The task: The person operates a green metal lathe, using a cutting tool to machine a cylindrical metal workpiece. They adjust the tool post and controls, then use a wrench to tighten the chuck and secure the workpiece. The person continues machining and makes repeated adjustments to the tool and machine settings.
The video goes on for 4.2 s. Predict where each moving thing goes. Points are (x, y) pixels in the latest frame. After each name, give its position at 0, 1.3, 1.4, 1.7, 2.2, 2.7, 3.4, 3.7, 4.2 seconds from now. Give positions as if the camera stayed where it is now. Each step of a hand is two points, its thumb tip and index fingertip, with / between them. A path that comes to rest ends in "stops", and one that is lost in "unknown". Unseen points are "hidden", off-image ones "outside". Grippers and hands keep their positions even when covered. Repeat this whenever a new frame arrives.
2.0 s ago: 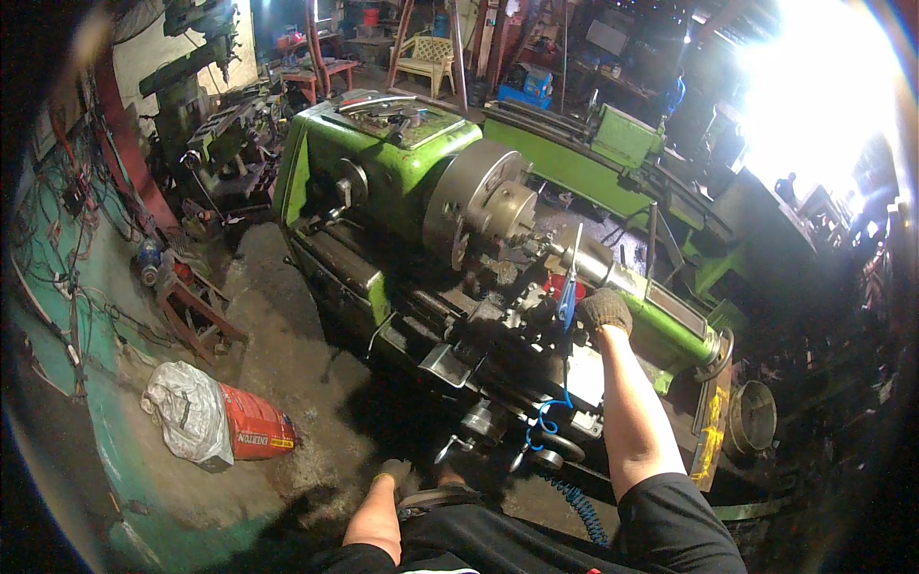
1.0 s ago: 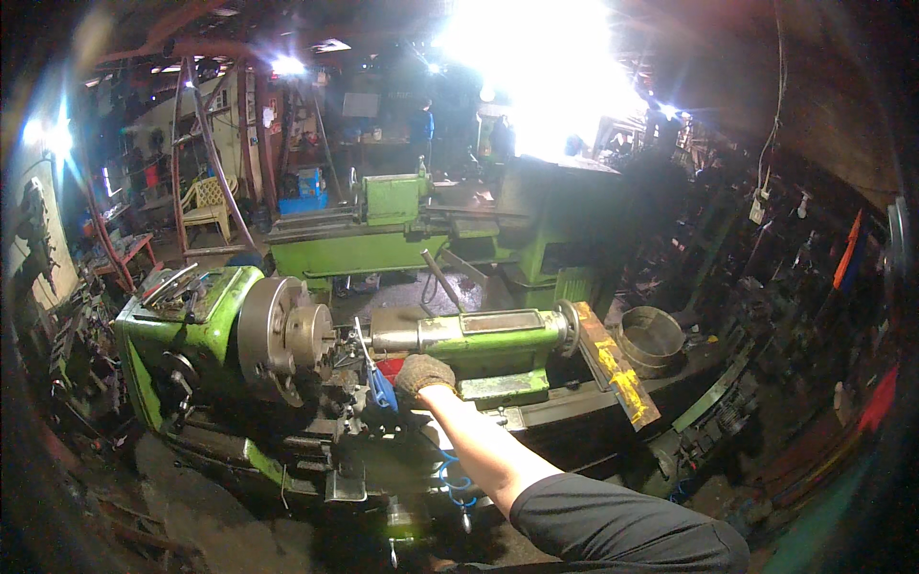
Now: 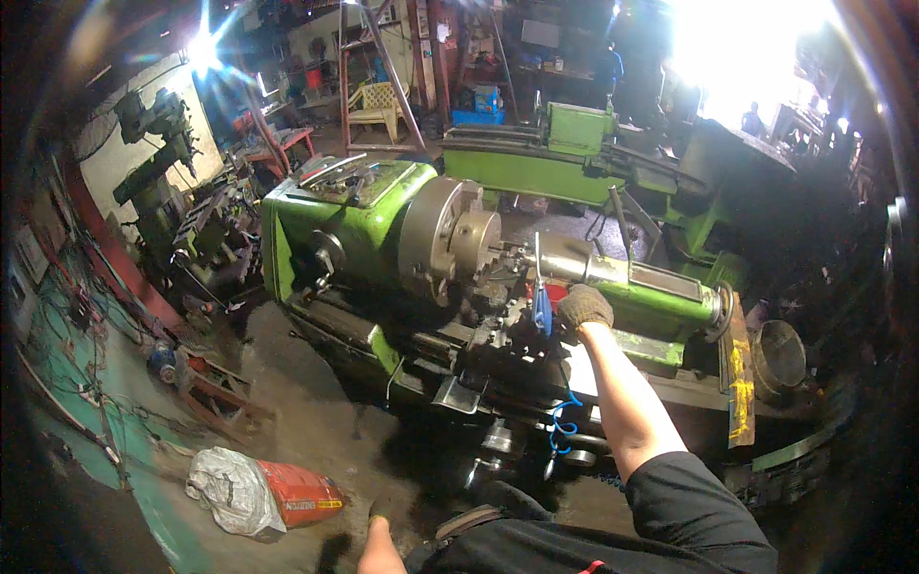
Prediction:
small oil brush: hidden (537, 301) (537, 300) (539, 298) (543, 294) (554, 299) (552, 296) (556, 294) (586, 294)
left hand: (400, 496)/(398, 501) (526, 299)/(519, 302) (527, 298)/(522, 301) (533, 307)/(529, 308) (540, 300)/(539, 302) (517, 302)/(513, 304) (521, 288)/(510, 289) (520, 307)/(519, 303) (535, 321)/(533, 310)
right hand: (563, 303)/(571, 300) (544, 302)/(543, 302) (544, 302)/(542, 302) (538, 293)/(543, 299) (547, 294)/(550, 297) (566, 296)/(567, 294) (564, 291)/(569, 289) (579, 286)/(582, 283) (604, 285)/(599, 286)

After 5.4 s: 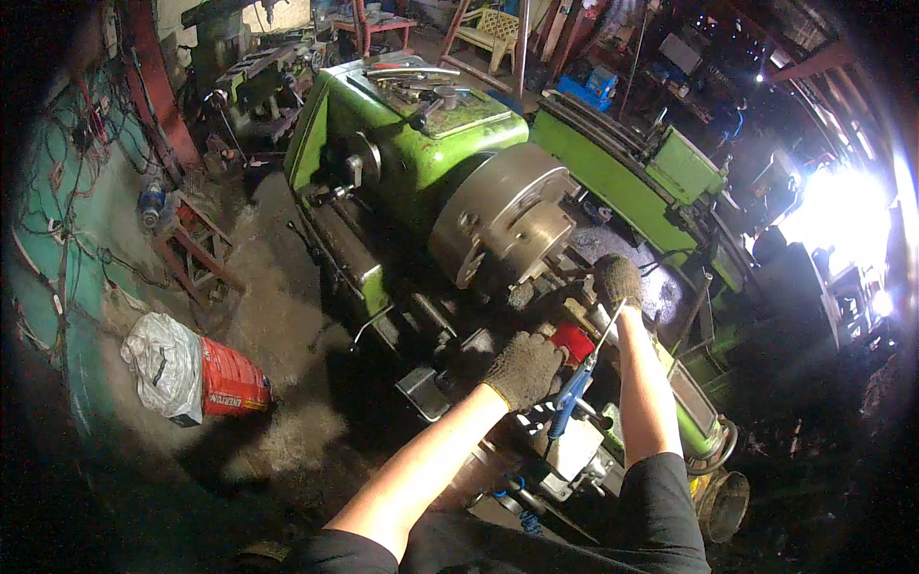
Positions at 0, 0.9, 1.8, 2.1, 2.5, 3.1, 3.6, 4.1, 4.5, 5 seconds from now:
right hand: (599, 271)/(601, 270) (588, 273)/(591, 274) (592, 274)/(591, 270) (594, 265)/(596, 266) (587, 269)/(588, 269) (580, 289)/(579, 281) (585, 286)/(584, 279) (598, 270)/(598, 264) (595, 268)/(600, 266) (590, 274)/(596, 270)

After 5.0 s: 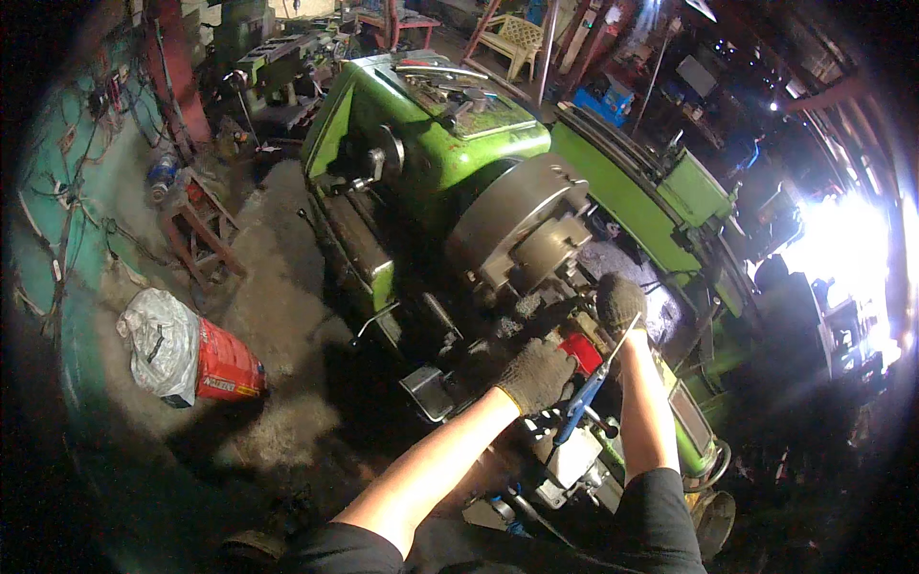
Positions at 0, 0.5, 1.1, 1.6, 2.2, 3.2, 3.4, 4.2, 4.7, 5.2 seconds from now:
small oil brush: (584, 284) (583, 283) (578, 294) (577, 294) (587, 273) (593, 262) (592, 256) (593, 269) (582, 286) (577, 286)
left hand: (568, 386)/(563, 370) (565, 385)/(561, 369) (566, 385)/(562, 368) (569, 384)/(564, 368) (563, 383)/(560, 367) (553, 377)/(557, 365) (549, 376)/(557, 363) (548, 376)/(554, 363) (555, 382)/(556, 365) (555, 382)/(556, 365)
right hand: (600, 286)/(605, 282) (600, 286)/(603, 284) (588, 305)/(590, 302) (587, 306)/(588, 303) (594, 291)/(597, 287) (604, 276)/(601, 274) (605, 272)/(602, 271) (598, 289)/(599, 284) (588, 302)/(598, 290) (580, 309)/(595, 297)

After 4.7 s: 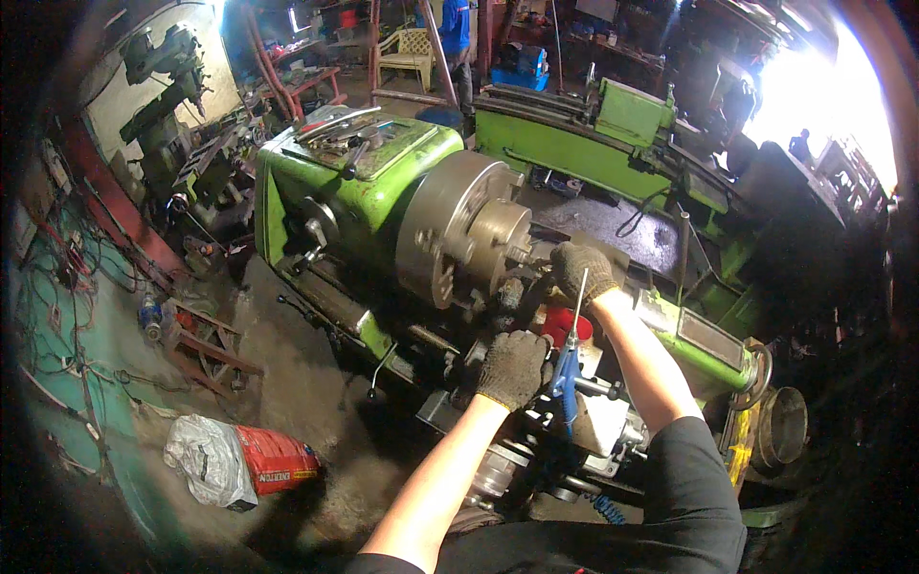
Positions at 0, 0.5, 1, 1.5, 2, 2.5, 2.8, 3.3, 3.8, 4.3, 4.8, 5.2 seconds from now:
gear lever with black knob: (355, 161) (355, 161) (355, 161) (355, 161) (355, 161) (355, 161) (355, 161) (355, 161) (355, 161) (355, 161) (344, 153) (337, 153)
left hand: (548, 364)/(542, 347) (548, 364)/(542, 347) (543, 363)/(544, 341) (522, 367)/(519, 356) (529, 380)/(525, 366) (528, 382)/(526, 357) (530, 368)/(529, 352) (379, 388)/(370, 394) (379, 390)/(384, 404) (368, 308)/(363, 300) (349, 173)/(346, 164) (308, 271)/(304, 272)
right hand: (554, 274)/(559, 258) (548, 284)/(558, 266) (617, 280)/(620, 272) (639, 330)/(645, 323) (766, 376)/(772, 379) (765, 380)/(773, 381) (770, 377)/(780, 380) (628, 351)/(645, 329) (668, 364)/(683, 369) (668, 369)/(680, 376) (665, 369)/(677, 374) (634, 510)/(644, 512)

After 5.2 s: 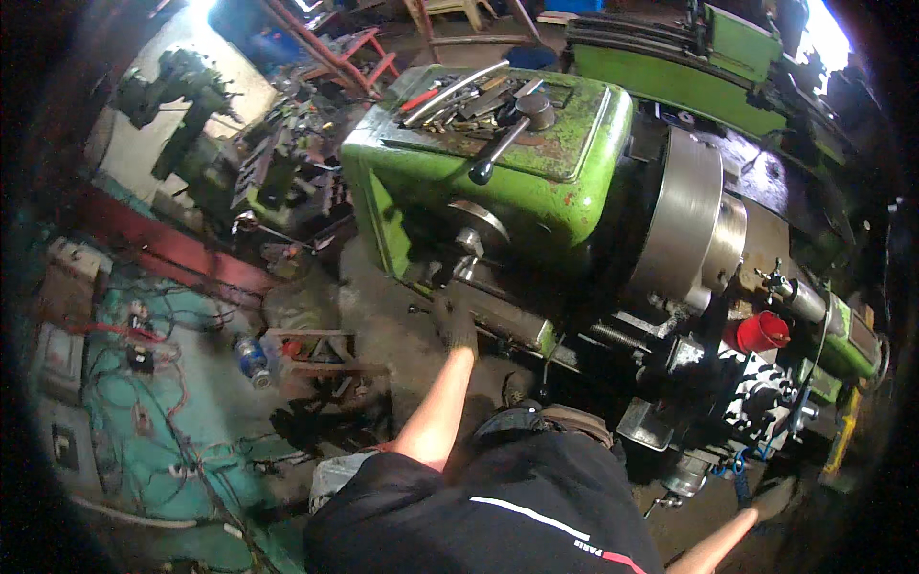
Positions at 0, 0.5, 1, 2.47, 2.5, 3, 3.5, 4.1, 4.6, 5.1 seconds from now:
long steel pipe: hidden hidden (386, 296) (804, 325) (804, 324) (800, 285) (785, 261) (775, 290) (807, 256) (830, 253)
T-handle chuck key: hidden hidden (828, 498) hidden hidden (700, 182) (676, 163) (704, 142) (736, 163) (734, 158)
round steel lathe chuck: (686, 230) (686, 230) (686, 230) (695, 212) (694, 213) (693, 217) (685, 222) (694, 236) stops
left hand: (460, 294)/(451, 292) (497, 340)/(502, 339) (428, 319)/(430, 309) (695, 263)/(686, 208) (699, 258)/(689, 202) (707, 206)/(691, 155) (704, 178)/(677, 142) (734, 185)/(719, 172) (750, 187)/(736, 163) (771, 198)/(744, 165)
right hand: (781, 480)/(786, 481) (618, 560)/(634, 553) (825, 483)/(837, 464) (800, 366)/(810, 345) (799, 361)/(809, 341) (794, 305)/(800, 290) (779, 275)/(784, 273) (780, 327)/(790, 306) (828, 300)/(835, 310) (855, 278)/(862, 273)

